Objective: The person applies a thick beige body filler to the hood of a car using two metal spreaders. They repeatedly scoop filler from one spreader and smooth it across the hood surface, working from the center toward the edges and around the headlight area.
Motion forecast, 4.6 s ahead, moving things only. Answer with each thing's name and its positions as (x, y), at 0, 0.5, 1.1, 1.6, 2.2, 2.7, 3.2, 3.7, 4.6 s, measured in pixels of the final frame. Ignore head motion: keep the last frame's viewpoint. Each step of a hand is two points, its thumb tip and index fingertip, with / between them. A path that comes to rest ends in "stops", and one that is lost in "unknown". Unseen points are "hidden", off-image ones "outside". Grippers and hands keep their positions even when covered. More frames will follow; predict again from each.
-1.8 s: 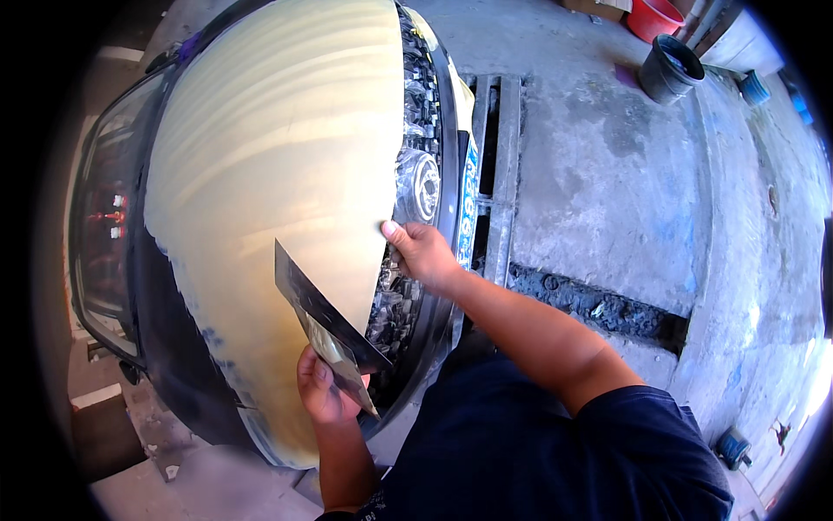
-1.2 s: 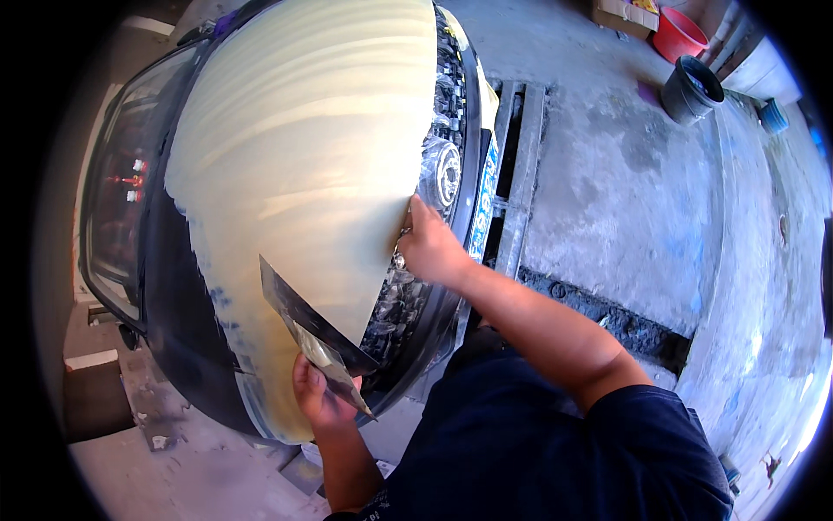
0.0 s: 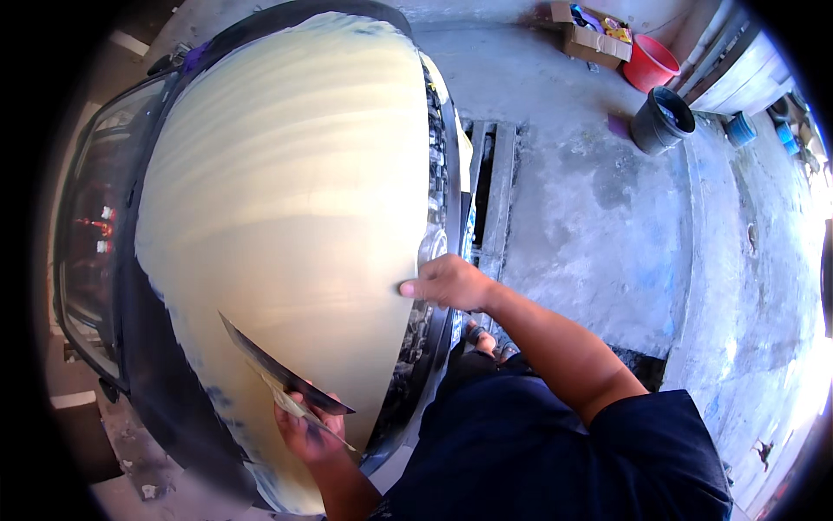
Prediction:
metal spreader with a blob of beige filler: (299, 408) (296, 356) (395, 292) (472, 220) (430, 148) (421, 160) (311, 199) stops
dark metal spreader: (282, 371) (277, 315) (360, 265) (458, 187) (488, 67) (459, 119) (461, 112) (442, 104) (443, 96)
left hand: (292, 413)/(292, 393) (280, 359)/(283, 334) (369, 302)/(364, 275) (448, 226)/(435, 212) (423, 161)/(408, 153) (421, 176)/(404, 171) (298, 212)/(292, 204) stops
right hand: (401, 287)/(428, 301) (424, 168)/(442, 190) (410, 77)/(422, 98) (455, 135)/(445, 161) (501, 86)/(465, 54) (494, 149)/(456, 121) (479, 135)/(453, 111) (461, 122)/(435, 109) (461, 114)/(435, 99)

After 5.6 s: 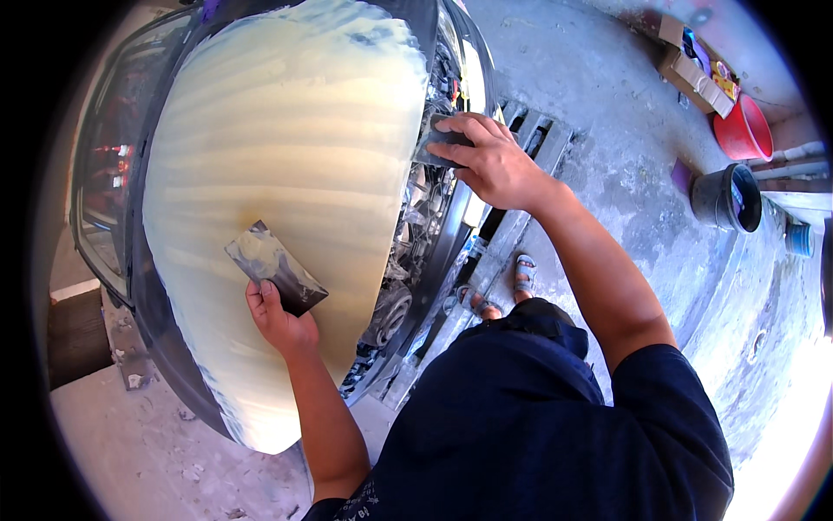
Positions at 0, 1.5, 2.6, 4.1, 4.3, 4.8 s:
metal spreader with a blob of beige filler: (276, 268) (280, 268) (315, 305) (344, 297) (322, 299) (325, 313)
dark metal spreader: (445, 142) (433, 206) (415, 227) (416, 296) (427, 266) (417, 231)
left hand: (263, 285)/(258, 267) (272, 285)/(268, 268) (307, 324)/(300, 302) (333, 314)/(326, 295) (317, 315)/(309, 294) (318, 331)/(309, 307)
right hand: (463, 169)/(433, 148) (453, 236)/(419, 215) (417, 260)/(398, 226) (428, 327)/(402, 288) (439, 290)/(423, 257) (421, 256)/(414, 226)

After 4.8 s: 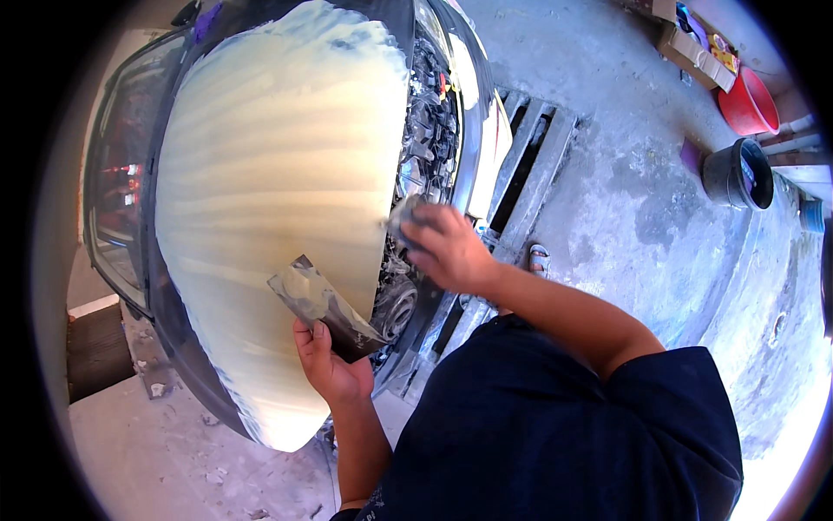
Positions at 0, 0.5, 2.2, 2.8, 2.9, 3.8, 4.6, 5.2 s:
metal spreader with a blob of beige filler: (324, 309) (321, 304) (321, 353) (315, 336) (311, 343) (298, 351) (291, 381) (298, 431)
dark metal spreader: (411, 224) (411, 229) (316, 323) (310, 306) (308, 311) (297, 321) (283, 356) (287, 414)
left hand: (318, 326)/(309, 304) (319, 323)/(311, 299) (314, 368)/(309, 335) (308, 349)/(299, 316) (302, 352)/(290, 323) (289, 364)/(280, 333) (292, 397)/(280, 370) (299, 443)/(288, 425)
right hand: (418, 249)/(408, 220) (420, 259)/(407, 228) (402, 97)/(420, 117) (385, 280)/(406, 270) (380, 254)/(406, 249) (363, 189)/(350, 141) (320, 291)/(286, 246) (271, 289)/(243, 246)

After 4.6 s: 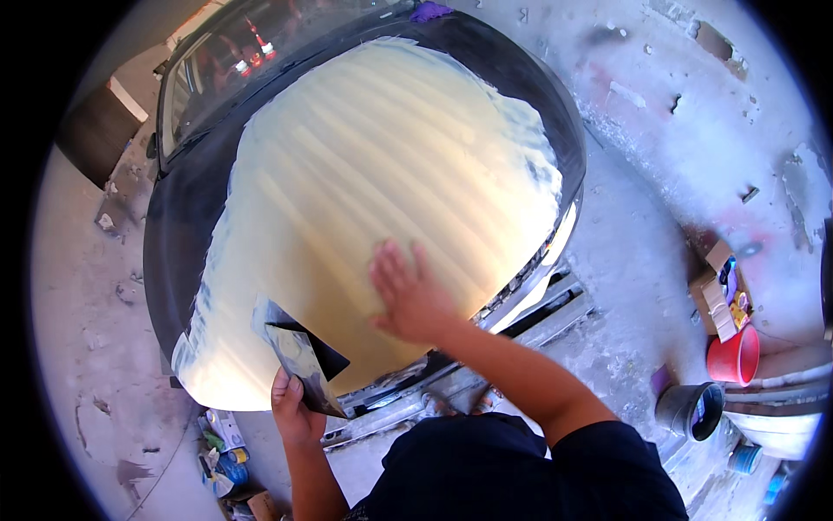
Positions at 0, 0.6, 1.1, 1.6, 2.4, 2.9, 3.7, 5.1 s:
metal spreader with a blob of beige filler: (303, 369) (252, 405) (258, 395) (344, 368) (412, 356) (526, 313) (553, 213) (508, 303)
dark metal spreader: (312, 344) (253, 384) (258, 375) (342, 339) (413, 327) (537, 280) (603, 188) (538, 157)
left hand: (296, 382)/(297, 351) (246, 415)/(244, 392) (252, 406)/(249, 381) (337, 379)/(325, 347) (407, 374)/(398, 340) (515, 325)/(511, 296) (562, 226)/(531, 208) (513, 318)/(490, 309)
right hand: (375, 318)/(376, 263) (325, 277)/(332, 226) (385, 261)/(393, 210) (498, 190)/(524, 156) (516, 250)/(528, 205) (574, 198)/(554, 207) (617, 216)/(606, 192) (560, 172)/(537, 168)

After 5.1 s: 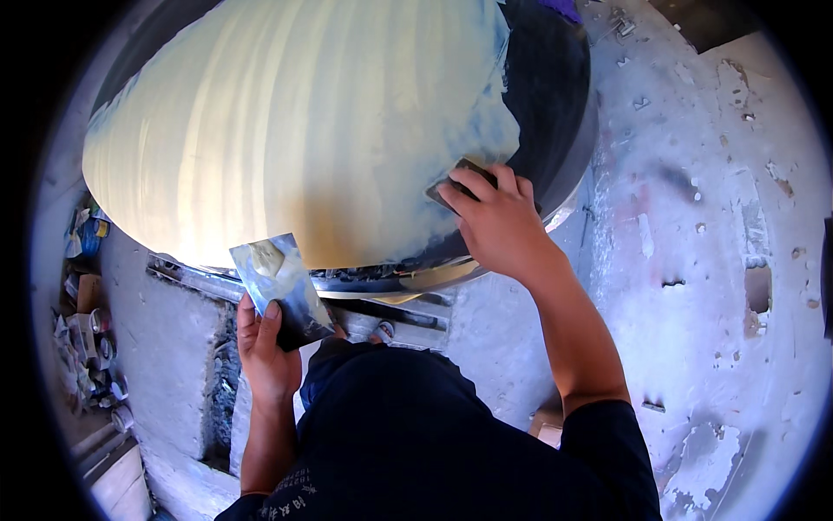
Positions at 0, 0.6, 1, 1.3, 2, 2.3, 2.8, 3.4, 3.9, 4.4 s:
metal spreader with a blob of beige filler: (282, 290) (282, 291) (280, 291) (278, 292) (281, 289) (275, 294) (271, 291) (228, 290) (241, 285) (245, 285)
dark metal spreader: (462, 188) (449, 197) (460, 179) (473, 206) (457, 197) (450, 194) (397, 256) (368, 303) (452, 167) (448, 159)
left hand: (271, 307)/(262, 280) (271, 307)/(264, 279) (269, 308)/(262, 280) (270, 307)/(262, 281) (271, 307)/(263, 280) (265, 310)/(258, 285) (259, 308)/(253, 280) (218, 309)/(209, 282) (228, 304)/(221, 275) (232, 305)/(224, 275)
right hand: (470, 223)/(448, 196) (460, 229)/(436, 202) (471, 214)/(449, 185) (480, 232)/(457, 207) (465, 234)/(443, 203) (454, 228)/(441, 189) (404, 282)/(397, 228) (384, 324)/(369, 275) (459, 195)/(443, 163) (458, 188)/(439, 159)

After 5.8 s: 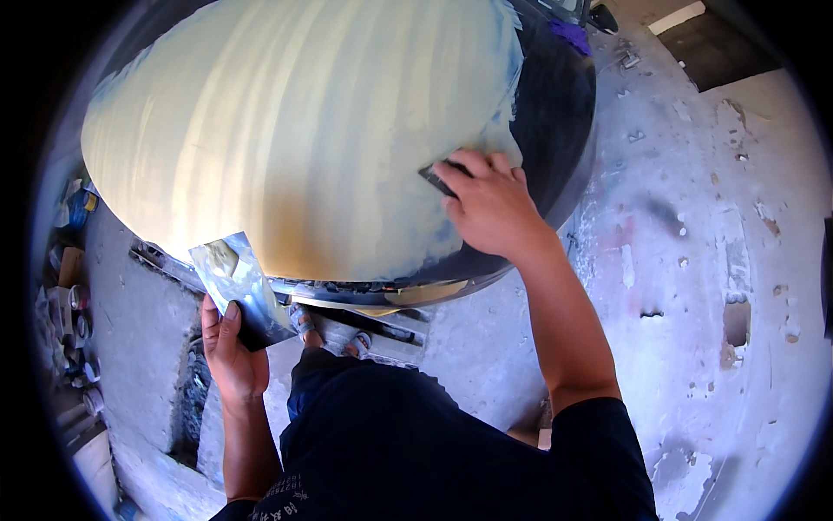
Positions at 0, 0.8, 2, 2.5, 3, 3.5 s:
metal spreader with a blob of beige filler: (242, 290) (250, 290) (268, 391) outside (338, 520) outside
dark metal spreader: (449, 176) (465, 219) (430, 387) (354, 515) outside outside
left hand: (232, 308)/(223, 278) (241, 308)/(232, 278) (267, 415)/(241, 390) outside outside/(314, 518) outside
right hand: (456, 205)/(443, 172) (471, 247)/(457, 218) (450, 394)/(424, 361) (341, 508)/(333, 483) outside outside

